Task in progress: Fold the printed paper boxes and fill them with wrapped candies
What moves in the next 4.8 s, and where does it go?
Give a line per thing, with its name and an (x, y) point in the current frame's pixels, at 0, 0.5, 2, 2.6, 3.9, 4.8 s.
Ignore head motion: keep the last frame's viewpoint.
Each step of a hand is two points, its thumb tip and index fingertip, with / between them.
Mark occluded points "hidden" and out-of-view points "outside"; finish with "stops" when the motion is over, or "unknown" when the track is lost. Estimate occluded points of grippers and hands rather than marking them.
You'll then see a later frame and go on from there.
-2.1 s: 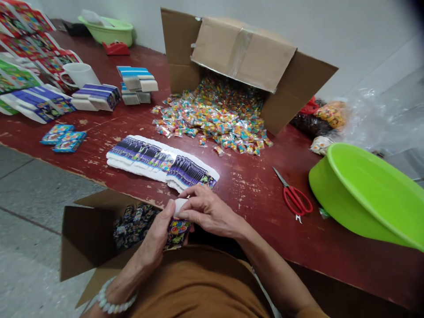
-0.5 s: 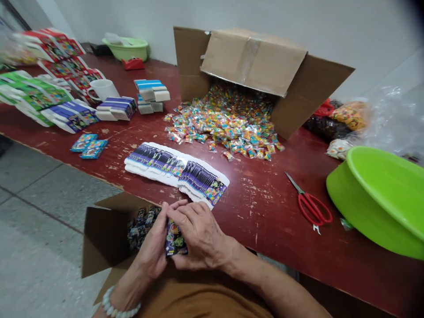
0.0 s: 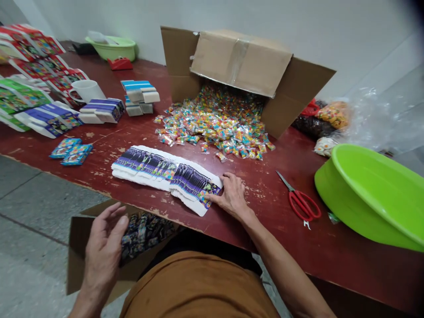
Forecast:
purple printed paper box: (209, 193) (203, 225) (195, 237) (192, 234) (170, 238) (183, 240)
left hand: (126, 213)/(120, 206) (201, 227)/(211, 222) (195, 219)/(186, 205) (186, 209)/(199, 223) (179, 234)/(178, 226) (186, 217)/(190, 214)
right hand: (205, 194)/(218, 178) (214, 198)/(212, 197) (200, 214)/(200, 215) (192, 212)/(196, 214) (209, 182)/(206, 180) (184, 224)/(185, 215)

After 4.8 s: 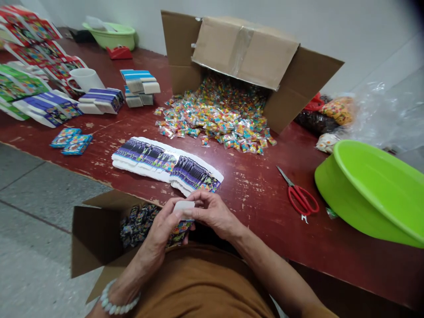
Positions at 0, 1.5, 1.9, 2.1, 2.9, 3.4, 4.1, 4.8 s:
purple printed paper box: (209, 185) (210, 189) (203, 223) (197, 226) (197, 213) (198, 226) (195, 220) (190, 216)
left hand: (185, 206)/(190, 205) (152, 206)/(147, 191) (206, 223)/(218, 221) (208, 232)/(214, 230) (198, 213)/(189, 195) (198, 204)/(188, 193) (195, 201)/(202, 192) (185, 194)/(191, 186)
right hand: (184, 213)/(185, 205) (213, 182)/(222, 177) (213, 191)/(211, 190) (206, 195)/(201, 188) (202, 202)/(203, 194) (202, 202)/(204, 201) (202, 201)/(207, 205) (195, 207)/(188, 202)

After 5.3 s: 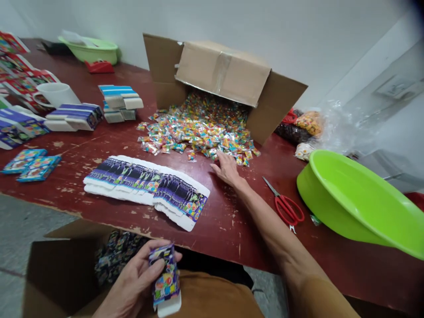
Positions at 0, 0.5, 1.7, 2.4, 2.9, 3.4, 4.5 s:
purple printed paper box: (165, 276) (137, 288) (164, 265) (163, 262) (109, 266) hidden hidden
purple printed paper box: (196, 205) (196, 205) (196, 205) (196, 205) (196, 205) (200, 207) (185, 240)
left hand: (167, 256)/(167, 245) (142, 278)/(146, 259) (165, 223)/(184, 224) (165, 230)/(172, 218) (100, 241)/(104, 232) (157, 233)/(145, 211) (185, 240)/(169, 215)
right hand: (212, 164)/(214, 154) (211, 170)/(208, 168) (169, 249)/(163, 249) (150, 300)/(159, 241) (181, 222)/(195, 185) (211, 193)/(212, 195) (192, 218)/(194, 206)

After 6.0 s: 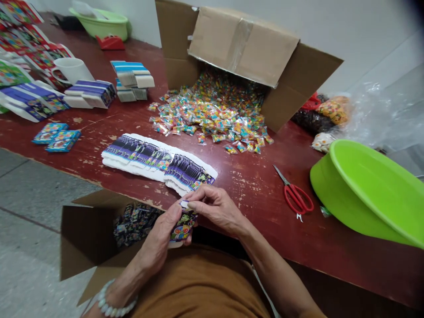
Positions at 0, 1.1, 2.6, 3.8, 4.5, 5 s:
purple printed paper box: (184, 224) (182, 225) (145, 241) (164, 234) stops
left hand: (183, 203)/(194, 199) (185, 200)/(192, 190) (156, 234)/(158, 222) (168, 209)/(178, 212) (164, 201)/(185, 198) (167, 206)/(180, 198)
right hand: (188, 204)/(188, 208) (190, 210)/(180, 207) (209, 174)/(206, 173) (182, 206)/(182, 197) (171, 218)/(171, 219) (157, 258)/(164, 216)

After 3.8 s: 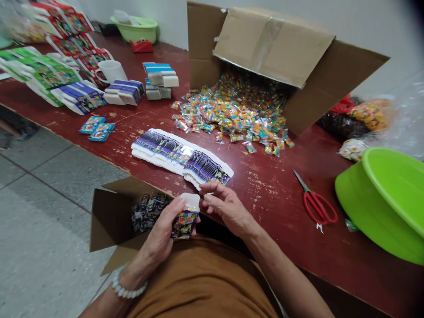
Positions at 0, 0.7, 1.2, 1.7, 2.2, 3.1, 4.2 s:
purple printed paper box: (185, 221) (188, 223) (185, 223) (175, 225) hidden hidden hidden
purple printed paper box: (221, 179) (221, 179) (221, 179) (221, 179) (220, 180) (202, 212) (209, 230)
left hand: (189, 199)/(196, 203) (185, 191)/(203, 191) (186, 197)/(197, 191) (173, 199)/(179, 194) unknown
right hand: (202, 197)/(200, 190) (192, 207)/(191, 208) (177, 241)/(184, 205) (177, 243)/(181, 192) (221, 179)/(232, 170) (212, 202)/(211, 195) (219, 209)/(220, 210)

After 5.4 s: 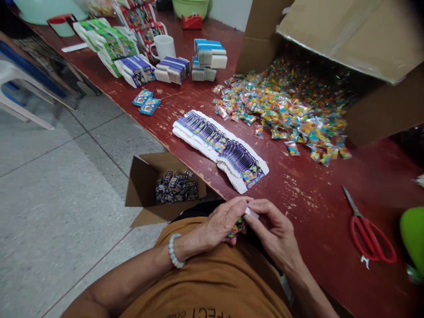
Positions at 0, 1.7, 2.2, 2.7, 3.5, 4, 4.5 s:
purple printed paper box: (237, 227) hidden (229, 197) (232, 207) (226, 206) (202, 197) hidden
colorful wrapped candy: hidden (291, 145) (241, 190) hidden hidden hidden hidden
right hand: (250, 213)/(247, 212) (288, 146)/(288, 145) (244, 191)/(243, 177) (238, 199)/(233, 190) (226, 210)/(227, 195) (209, 210)/(220, 168) (263, 170)/(271, 168)

